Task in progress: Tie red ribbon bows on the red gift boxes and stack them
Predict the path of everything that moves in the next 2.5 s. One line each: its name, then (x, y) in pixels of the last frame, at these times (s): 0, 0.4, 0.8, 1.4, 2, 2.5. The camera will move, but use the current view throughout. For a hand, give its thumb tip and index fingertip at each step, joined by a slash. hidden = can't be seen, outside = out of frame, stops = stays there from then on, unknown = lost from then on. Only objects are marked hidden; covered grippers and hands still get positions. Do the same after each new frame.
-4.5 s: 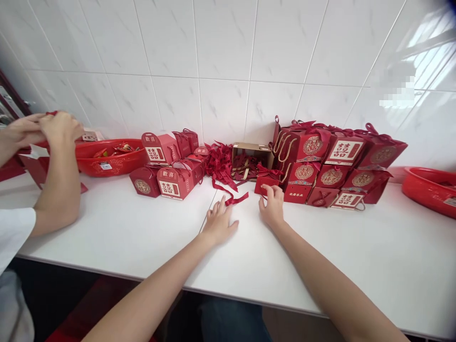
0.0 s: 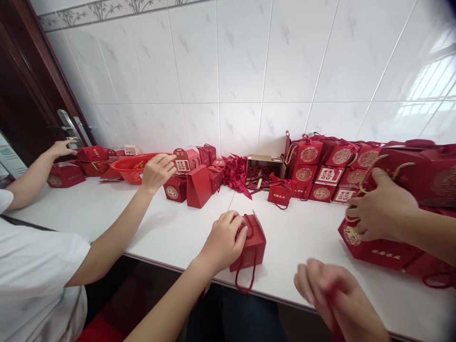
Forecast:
red satin ribbon: (333, 309) (289, 280) (297, 281) (298, 282) (295, 277) (295, 276)
red gift box with rounded flaps and cord handles: (249, 245) (262, 268) (258, 265) (266, 256) stops
left hand: (244, 228)/(246, 230) (253, 261)/(256, 261) (244, 203)/(243, 201) (268, 257)/(274, 238) (270, 241)/(279, 233) (269, 238)/(279, 233)
right hand: (317, 256)/(313, 259) (289, 251)/(285, 247) (301, 253)/(297, 253) (296, 250)/(297, 270) (283, 230)/(289, 250) (282, 229)/(289, 248)

